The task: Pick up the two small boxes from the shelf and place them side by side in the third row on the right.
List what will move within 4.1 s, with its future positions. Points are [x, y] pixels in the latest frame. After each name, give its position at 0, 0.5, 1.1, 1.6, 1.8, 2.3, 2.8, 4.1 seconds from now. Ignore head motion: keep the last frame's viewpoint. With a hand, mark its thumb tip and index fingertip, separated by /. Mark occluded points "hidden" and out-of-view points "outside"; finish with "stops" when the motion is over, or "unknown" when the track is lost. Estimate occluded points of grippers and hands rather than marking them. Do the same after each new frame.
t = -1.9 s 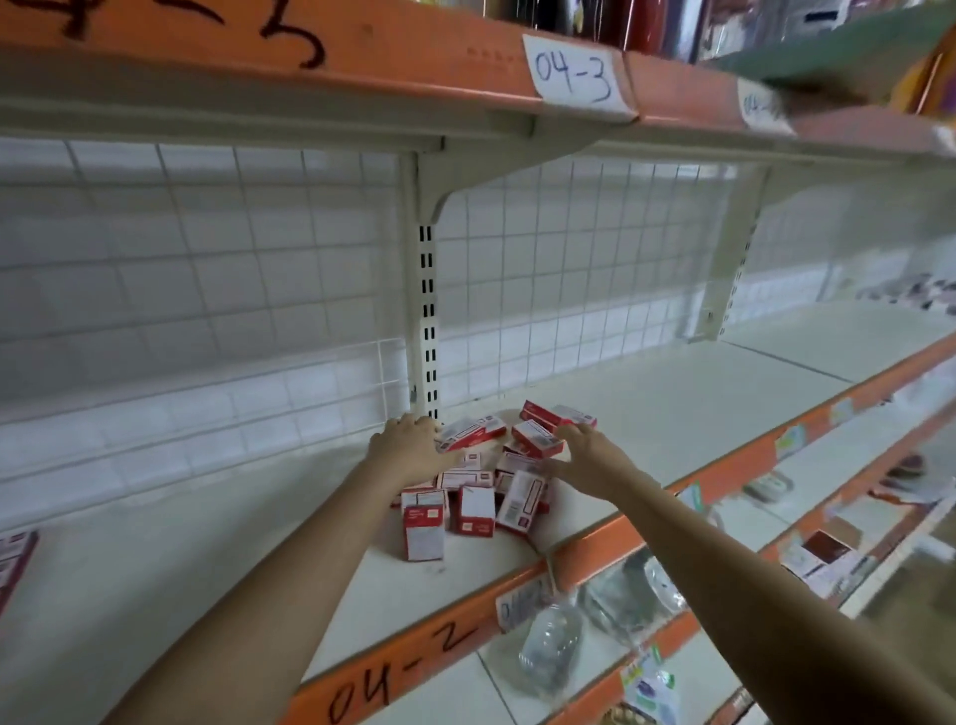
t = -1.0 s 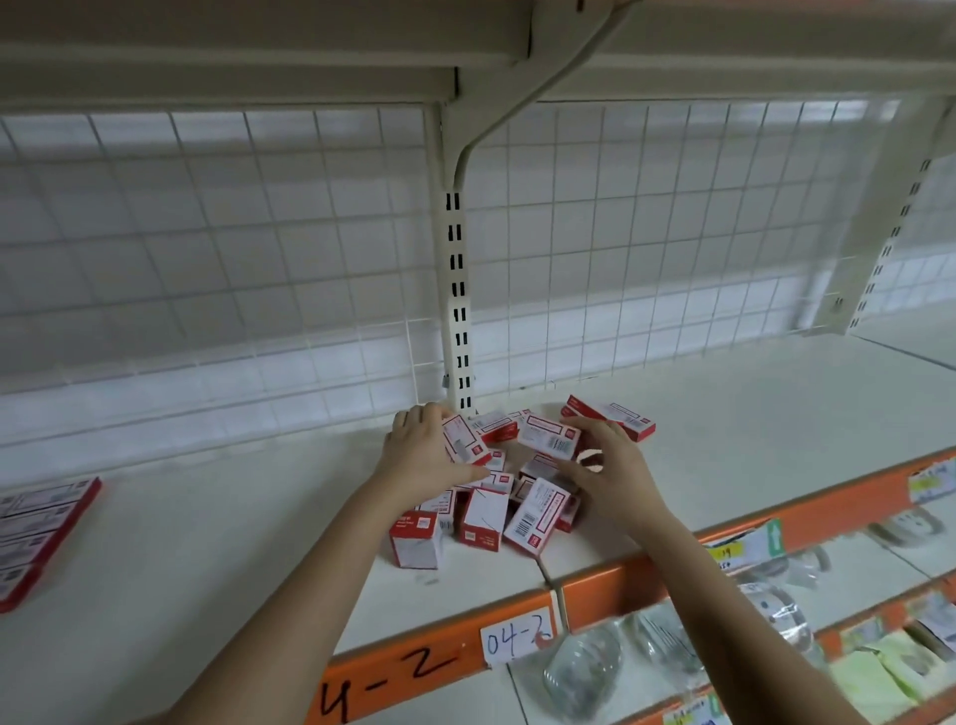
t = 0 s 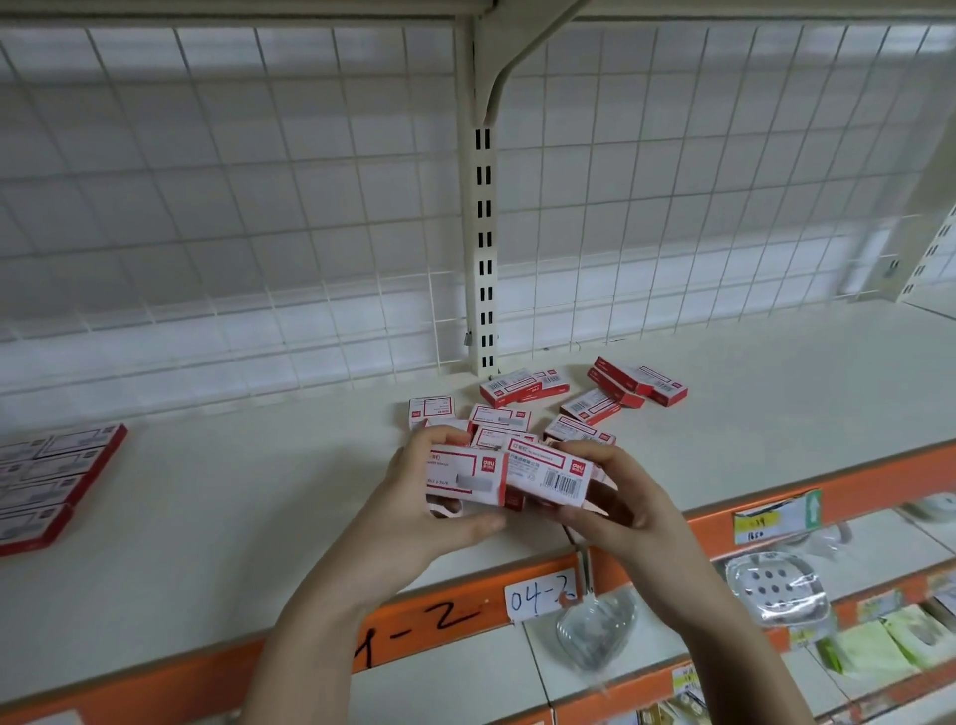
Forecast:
small red and white staple box: [466, 474] [455, 493] [465, 504] [453, 527] [401, 551] [95, 543] outside [28, 443]
small red and white staple box: [547, 472] [563, 482] [566, 505] [555, 527] [507, 526] [248, 506] [66, 450] [60, 454]
left hand: [509, 518]/[475, 433] [474, 524]/[464, 454] [485, 535]/[480, 469] [470, 564]/[465, 494] [426, 591]/[407, 521] [104, 581]/[94, 516] outside [11, 455]/[25, 424]
right hand: [556, 514]/[554, 453] [601, 475]/[575, 471] [600, 477]/[569, 494] [575, 580]/[550, 509] [531, 574]/[506, 507] [248, 553]/[242, 491] [60, 469]/[69, 438] [44, 472]/[57, 440]

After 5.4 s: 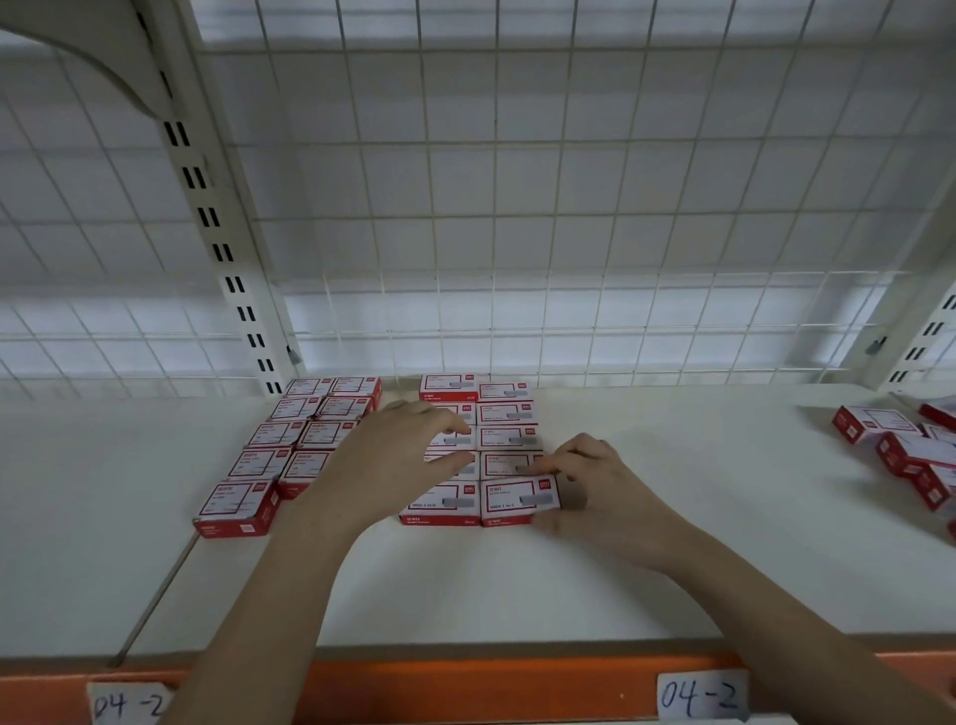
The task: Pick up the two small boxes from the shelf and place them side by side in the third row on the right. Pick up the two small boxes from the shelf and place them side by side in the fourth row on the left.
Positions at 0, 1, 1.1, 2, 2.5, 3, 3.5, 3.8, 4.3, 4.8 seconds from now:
left hand: [474, 447]/[474, 416] [794, 462]/[758, 416] [861, 466]/[812, 421] outside outside outside outside outside outside outside
right hand: [525, 514]/[516, 462] [781, 443]/[776, 404] [859, 438]/[853, 399] outside outside outside outside outside outside outside

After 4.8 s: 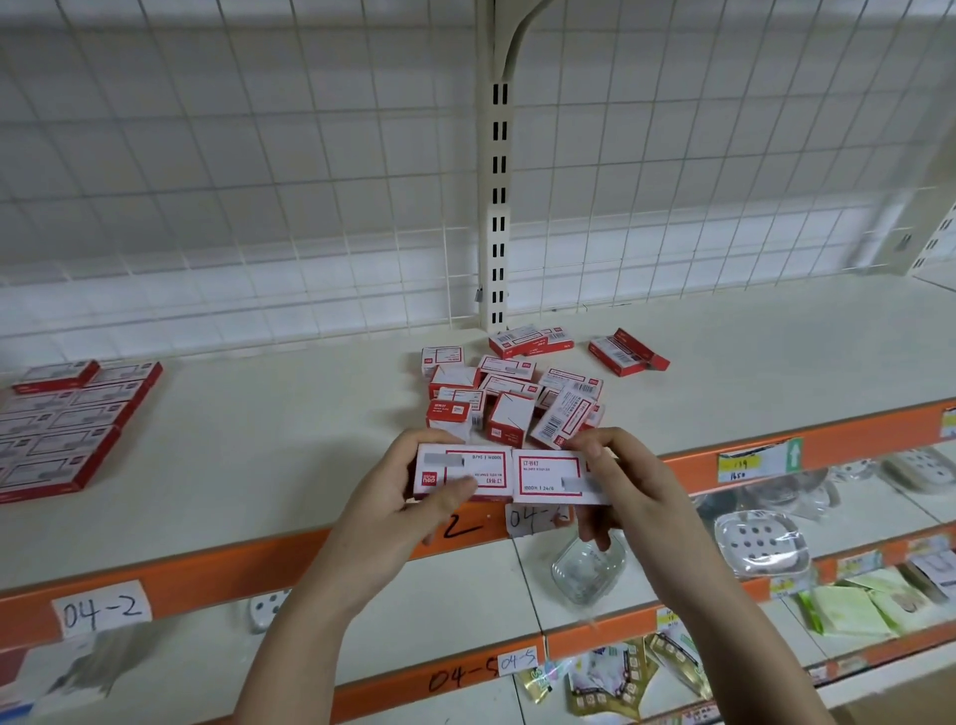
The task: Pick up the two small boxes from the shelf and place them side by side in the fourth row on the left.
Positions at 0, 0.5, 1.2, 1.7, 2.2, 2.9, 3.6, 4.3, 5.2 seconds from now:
small red and white staple box: [465, 471] [454, 467] [447, 458] [477, 452] [448, 446] [209, 448] [66, 399] [52, 404] [86, 402]
small red and white staple box: [560, 477] [553, 467] [561, 461] [574, 453] [551, 449] [280, 413] [119, 362] [123, 366] [141, 368]
left hand: [473, 475]/[471, 446] [477, 503]/[458, 438] [483, 508]/[479, 437] [466, 438]/[478, 420] [455, 487]/[447, 417] [176, 472]/[167, 420] [7, 417]/[13, 379] outside [19, 412]/[20, 382]
right hand: [584, 445]/[562, 459] [556, 503]/[549, 445] [566, 502]/[556, 439] [578, 494]/[567, 434] [560, 485]/[551, 419] [294, 438]/[291, 393] [113, 373]/[134, 351] [112, 371]/[132, 354] [124, 375]/[150, 349]

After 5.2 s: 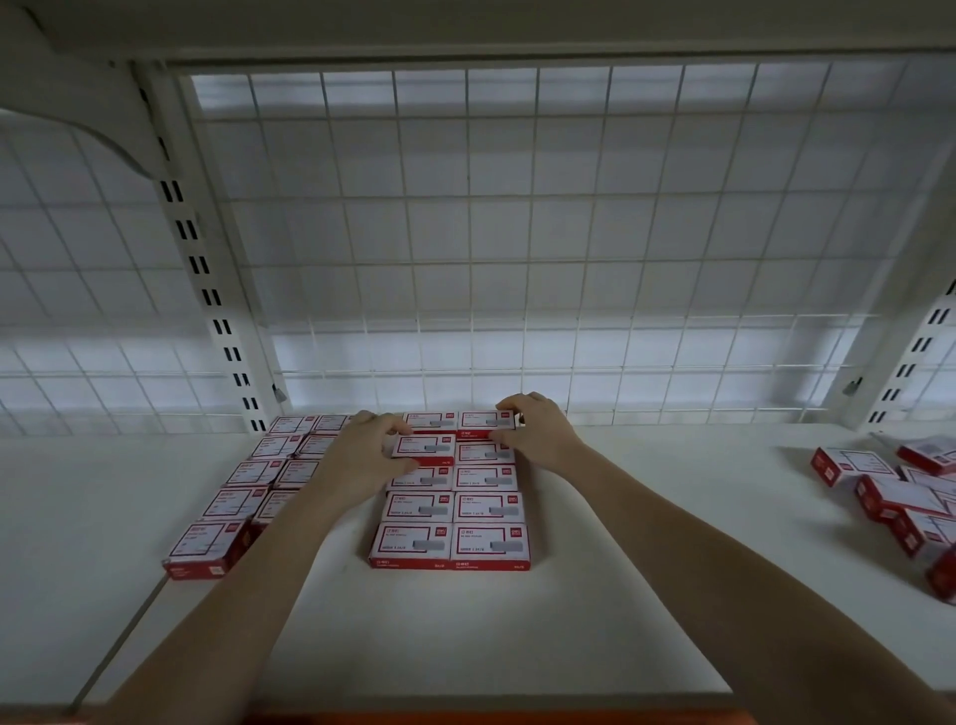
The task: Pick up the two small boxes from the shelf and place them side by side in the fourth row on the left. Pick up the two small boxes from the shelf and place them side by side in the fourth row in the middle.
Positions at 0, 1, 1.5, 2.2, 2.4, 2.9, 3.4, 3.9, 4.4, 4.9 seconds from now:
left hand: [420, 461]/[411, 429] [651, 428]/[633, 397] outside outside outside outside outside outside outside outside
right hand: [489, 431]/[499, 405] [714, 437]/[701, 402] outside outside outside outside outside outside outside outside

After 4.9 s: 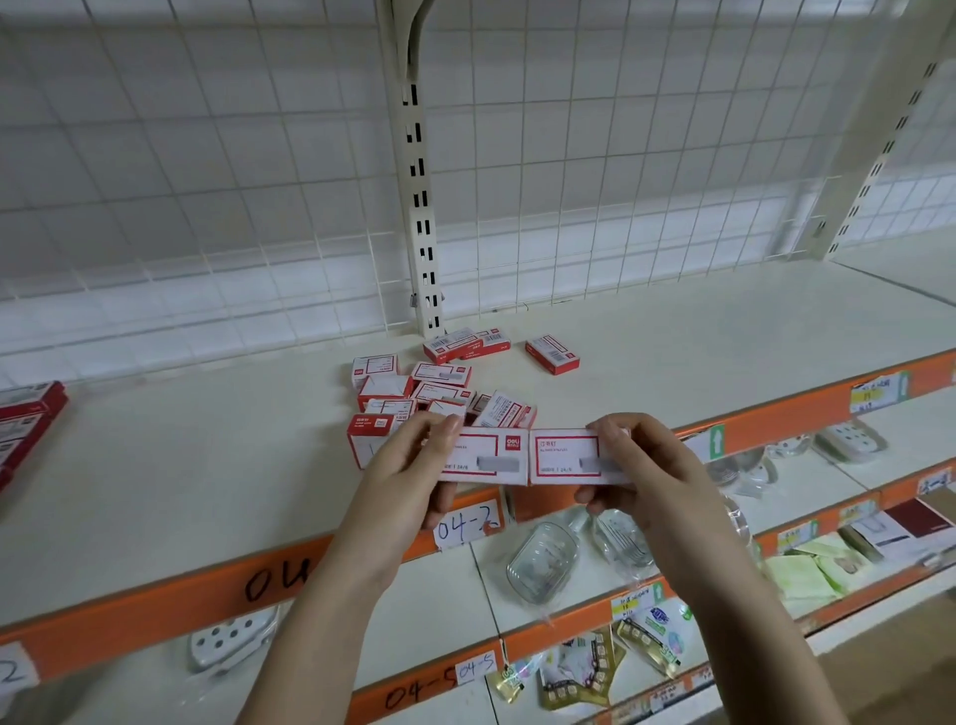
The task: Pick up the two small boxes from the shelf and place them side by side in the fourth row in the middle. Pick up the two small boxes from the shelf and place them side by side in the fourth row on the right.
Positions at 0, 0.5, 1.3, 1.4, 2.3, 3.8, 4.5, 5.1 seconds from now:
small red and white staple box: [482, 456] [453, 464] [23, 518] outside outside outside outside outside
small red and white staple box: [578, 456] [551, 461] [158, 477] [82, 479] [4, 417] outside stops
chunky red and white box: [370, 438] [370, 438] [370, 438] [370, 438] [370, 438] [370, 438] [370, 438] [423, 469]
left hand: [453, 418]/[477, 430] [469, 500]/[458, 441] [20, 549]/outside outside outside outside [114, 418]/[139, 380] [387, 398]/[400, 364]
right hand: [604, 430]/[582, 440] [555, 505]/[550, 443] [149, 504]/[141, 458] [68, 506]/[65, 458] outside/[9, 398] outside/[23, 393] [185, 413]/[197, 377] [436, 396]/[455, 368]

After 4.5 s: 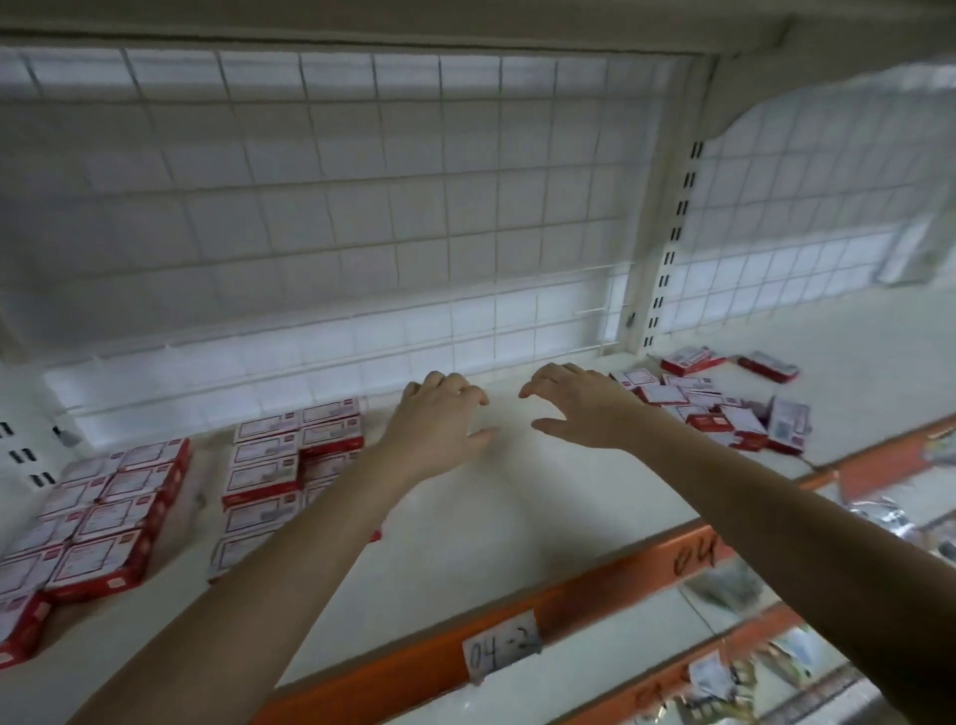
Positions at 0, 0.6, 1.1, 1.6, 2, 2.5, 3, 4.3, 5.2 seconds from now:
chunky red and white box: [660, 395] [661, 395] [661, 396] [659, 401] [659, 393] [773, 396] [762, 393] [787, 417] [765, 412]
small red and white staple box: [787, 423] [787, 423] [785, 430] [803, 431] [806, 412] [817, 383] [848, 377] [860, 403] [845, 405]
chunky red and white box: [714, 429] [765, 461] [774, 463] stops
left hand: [500, 421]/[488, 389] [736, 399]/[717, 372] [663, 401]/[652, 383] [660, 419]/[648, 385] [662, 409]/[643, 375] [766, 421]/[774, 370] [752, 383]/[754, 387] [805, 443]/[789, 395] [795, 435]/[760, 381]
right hand: [530, 418]/[519, 387] [775, 397]/[760, 375] [789, 430]/[758, 400] [820, 438]/[780, 401] [817, 425]/[801, 391] [824, 397]/[823, 354] [856, 374]/[852, 365] [885, 400]/[850, 385] [873, 422]/[840, 377]

